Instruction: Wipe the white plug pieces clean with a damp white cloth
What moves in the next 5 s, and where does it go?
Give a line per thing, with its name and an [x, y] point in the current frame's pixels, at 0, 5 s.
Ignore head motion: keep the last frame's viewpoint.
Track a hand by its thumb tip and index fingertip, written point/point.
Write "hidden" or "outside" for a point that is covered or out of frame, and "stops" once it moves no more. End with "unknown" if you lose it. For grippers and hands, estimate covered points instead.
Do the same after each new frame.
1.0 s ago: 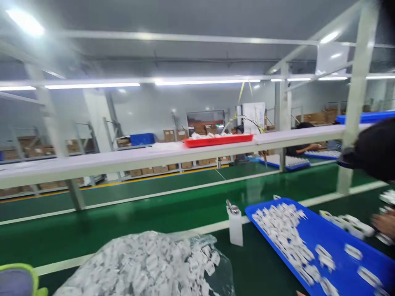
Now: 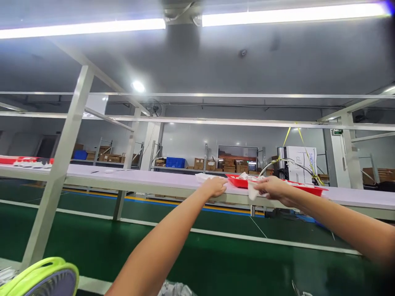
left hand: [228, 190]/[227, 184] [243, 189]/[240, 184]
right hand: [251, 186]/[254, 189] [237, 180]/[238, 176]

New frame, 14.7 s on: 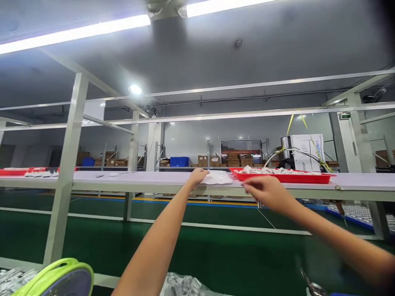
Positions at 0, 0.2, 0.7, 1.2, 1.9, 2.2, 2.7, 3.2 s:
right hand: [243, 188]/[246, 193] [213, 165]/[216, 167] [213, 174]/[215, 175] [212, 175]/[215, 176] [212, 175]/[214, 176] [212, 175]/[214, 176] [213, 171]/[214, 172] [210, 174]/[212, 173]

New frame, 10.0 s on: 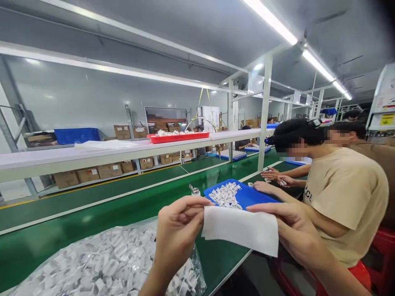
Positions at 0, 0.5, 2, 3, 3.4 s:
white wiping cloth: [241, 228] [257, 235] [233, 220] [227, 259] [222, 256]
left hand: [212, 208]/[212, 206] [210, 206]/[207, 200] [212, 220]/[207, 217] [220, 236]/[221, 244] [215, 236]/[214, 246]
right hand: [262, 214]/[249, 208] [285, 209]/[268, 201] [255, 205]/[248, 186] [236, 255]/[223, 249] [234, 249]/[231, 256]

